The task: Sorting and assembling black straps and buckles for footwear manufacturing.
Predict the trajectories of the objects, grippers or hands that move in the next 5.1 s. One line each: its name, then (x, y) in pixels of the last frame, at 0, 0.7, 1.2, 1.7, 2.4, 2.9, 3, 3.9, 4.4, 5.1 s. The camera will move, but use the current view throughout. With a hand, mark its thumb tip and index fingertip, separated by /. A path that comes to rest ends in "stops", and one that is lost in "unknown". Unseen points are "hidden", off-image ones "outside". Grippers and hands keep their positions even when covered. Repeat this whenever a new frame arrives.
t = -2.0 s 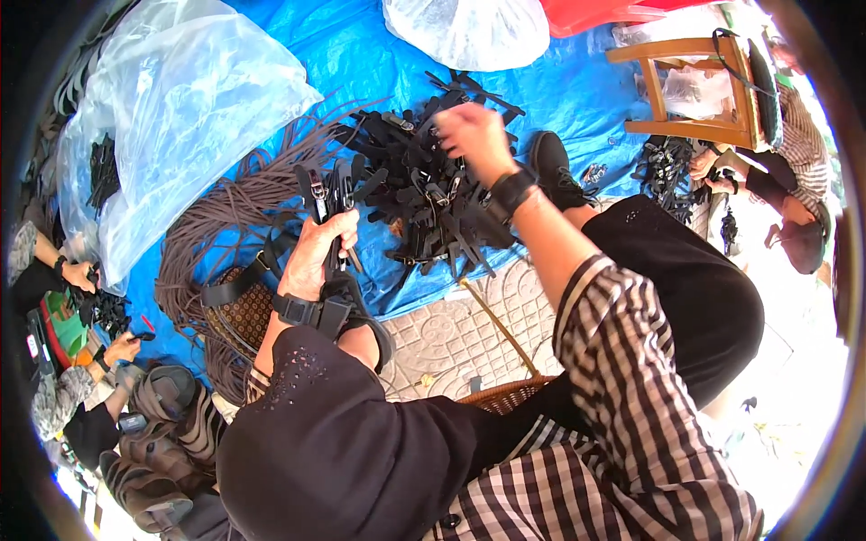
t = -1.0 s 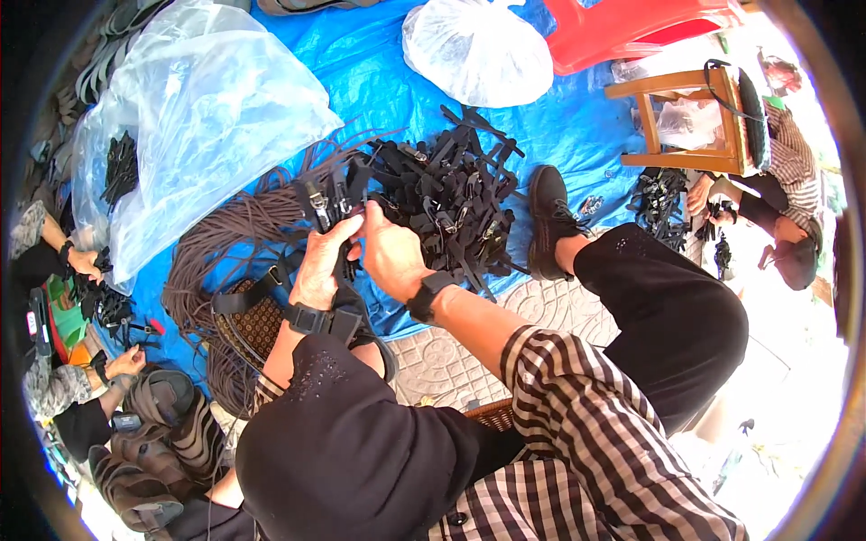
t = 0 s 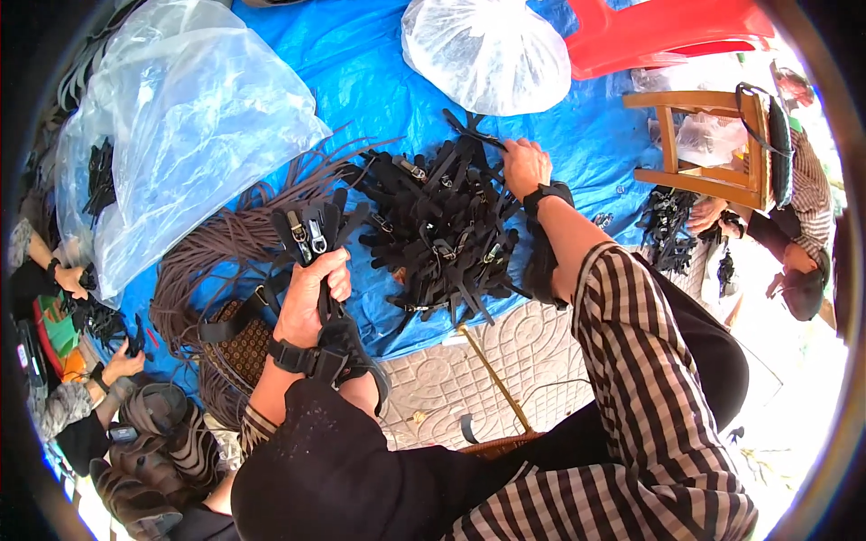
large bundle of black buckled straps: (318, 234) (290, 224) (309, 241) (309, 236) (305, 237) (298, 228) (285, 230) (326, 240) (251, 259) (256, 267)
pair of black buckled straps: hidden hidden hidden hidden (469, 142) (511, 136) (482, 136) hidden hidden hidden
left hand: (342, 251)/(345, 258) (321, 238)/(325, 242) (328, 255)/(336, 250) (329, 259)/(331, 260) (327, 254)/(329, 256) (325, 246)/(328, 254) (323, 245)/(328, 248) (355, 260)/(352, 258) (277, 273)/(282, 264) (283, 277)/(287, 274)
right hand: (505, 153)/(508, 148) (350, 281)/(351, 272) (350, 254)/(354, 257) (449, 154)/(443, 146) (508, 161)/(505, 155) (517, 166)/(522, 167) (493, 174)/(498, 177) (348, 277)/(361, 264) (398, 281)/(404, 276) (354, 247)/(346, 236)

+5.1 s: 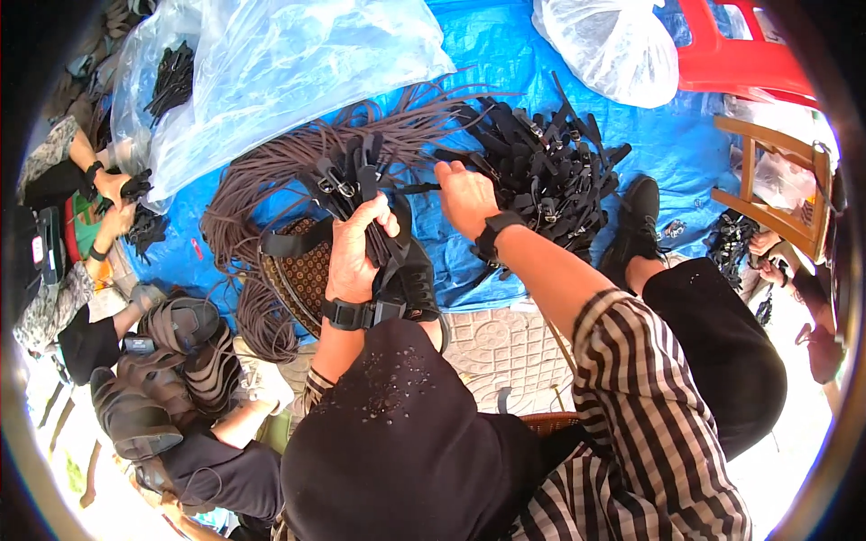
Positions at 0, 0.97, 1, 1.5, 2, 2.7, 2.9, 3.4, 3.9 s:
large bundle of black buckled straps: (352, 183) (389, 182) (389, 180) (429, 153) (423, 186) (329, 129) (329, 103) (395, 177) (368, 167)
left hand: (380, 198)/(384, 196) (413, 203)/(414, 209) (414, 202)/(415, 207) (453, 189)/(462, 168) (448, 216)/(452, 201) (365, 144)/(367, 145) (366, 118)/(368, 126) (420, 198)/(417, 208) (392, 185)/(395, 201)
right hand: (451, 189)/(445, 176) (543, 158)/(534, 150) (544, 158)/(536, 152) (528, 121)/(525, 121) (464, 162)/(459, 160) (621, 145)/(618, 145) (620, 156)/(620, 153) (623, 165)/(623, 161) (624, 173)/(625, 169)

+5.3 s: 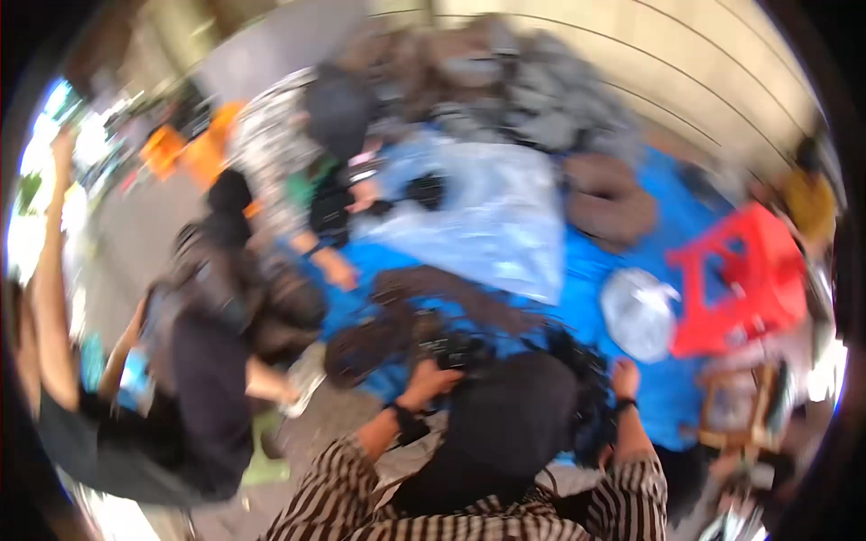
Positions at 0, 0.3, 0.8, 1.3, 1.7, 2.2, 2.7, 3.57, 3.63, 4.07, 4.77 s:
large bundle of black buckled straps: (444, 349) (459, 335) (479, 323) (517, 322) (554, 291) (537, 307) (544, 304) (558, 299) stops
left hand: (478, 368)/(472, 369) (468, 361)/(470, 355) (547, 297)/(545, 299) (517, 339)/(511, 339) (551, 311)/(544, 305) (534, 322)/(533, 317) (539, 320)/(538, 317) (554, 319)/(551, 320) (553, 320)/(550, 320) (547, 318)/(543, 319) (506, 352)/(499, 352)
right hand: (632, 368)/(631, 368) (627, 364)/(626, 363) (603, 393)/(601, 393) (595, 408)/(591, 413) (623, 389)/(621, 392) (610, 400)/(610, 400) (616, 387)/(615, 388) (678, 341)/(680, 338) (682, 336)/(685, 332) (702, 316)/(706, 308) (720, 382)/(720, 374)

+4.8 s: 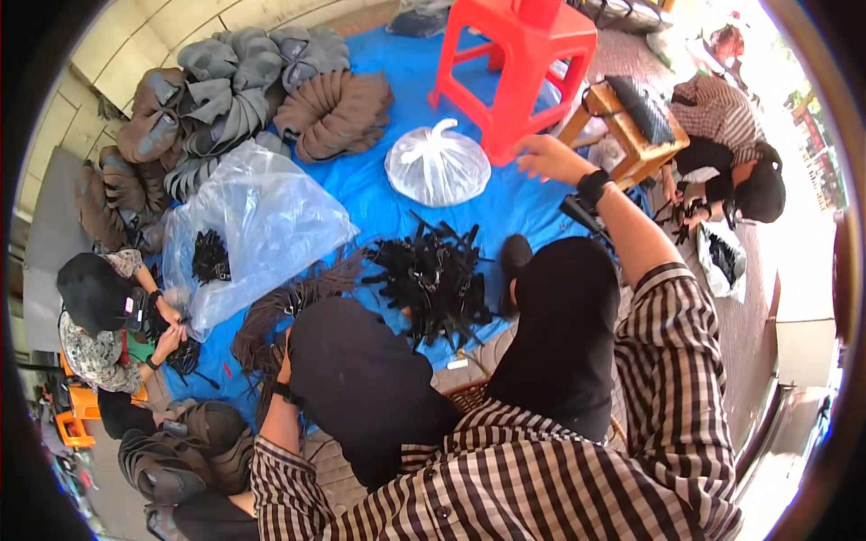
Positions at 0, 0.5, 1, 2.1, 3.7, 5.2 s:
large bundle of black buckled straps: (323, 257) (324, 257) (343, 187) (376, 205) stops
left hand: (339, 330)/(336, 335) (334, 278)/(332, 282) (349, 208)/(340, 204) (382, 228)/(360, 221) (383, 275)/(385, 268) (382, 272)/(388, 268)
right hand: (520, 162)/(515, 156) (553, 253)/(551, 250) (528, 246)/(526, 243) (537, 245)/(534, 246) (407, 225)/(412, 230) (483, 233)/(485, 234)

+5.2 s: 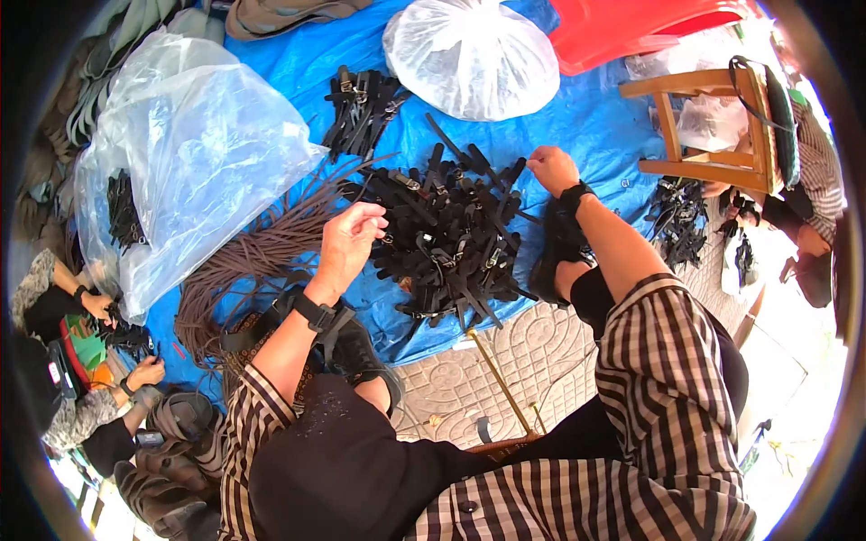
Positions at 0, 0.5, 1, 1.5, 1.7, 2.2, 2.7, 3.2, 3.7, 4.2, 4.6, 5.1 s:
small bunch of black buckled straps: hidden hidden (491, 153) (433, 151) (435, 151) (485, 144) (499, 156) (372, 195) (369, 207) (347, 207) stops
left hand: (374, 221)/(382, 213) (365, 233)/(372, 227) (389, 228)/(398, 222) (379, 231)/(389, 224) (380, 232)/(389, 226) (385, 229)/(395, 223) (398, 229)/(408, 225) (370, 208)/(391, 204) (372, 225)/(391, 225) (359, 225)/(370, 233) (370, 228)/(376, 225) (365, 226)/(376, 223)
right hand: (526, 162)/(527, 161) (496, 181)/(504, 171) (501, 175)/(503, 170) (455, 145)/(443, 136) (453, 142)/(438, 136) (506, 156)/(504, 150) (522, 171)/(521, 167) (383, 229)/(389, 234) (380, 235)/(379, 247) (460, 161)/(469, 161) (448, 167)/(455, 168) (421, 178)/(440, 175)

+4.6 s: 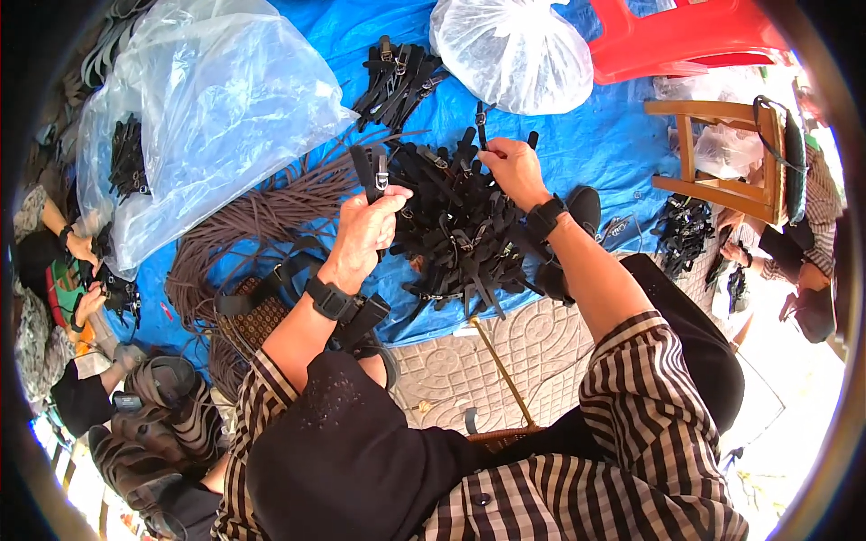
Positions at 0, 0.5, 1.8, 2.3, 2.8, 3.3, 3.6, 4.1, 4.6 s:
small bunch of black buckled straps: (374, 174) (374, 172) (369, 179) (369, 150) (397, 153) (393, 147) (363, 173) (373, 225) (360, 209)
black buckled strap: (482, 128) (464, 140) hidden hidden hidden hidden hidden hidden hidden
black strap: (532, 142) (532, 142) (532, 142) (532, 142) (523, 149) (544, 139) (503, 127) (391, 246) hidden
left hand: (401, 199)/(407, 196) (397, 195)/(407, 195) (378, 201)/(393, 205) (368, 168)/(371, 169) (396, 170)/(386, 165) (393, 161)/(384, 156) (385, 193)/(379, 192) (385, 252)/(394, 245) (383, 229)/(384, 235)
right hand: (483, 152)/(487, 154) (451, 160)/(468, 160) (386, 231)/(394, 221) (538, 149)/(534, 151) (520, 163)/(529, 165) (541, 155)/(547, 159) (502, 144)/(501, 147) (393, 235)/(398, 238) (417, 183)/(426, 185)

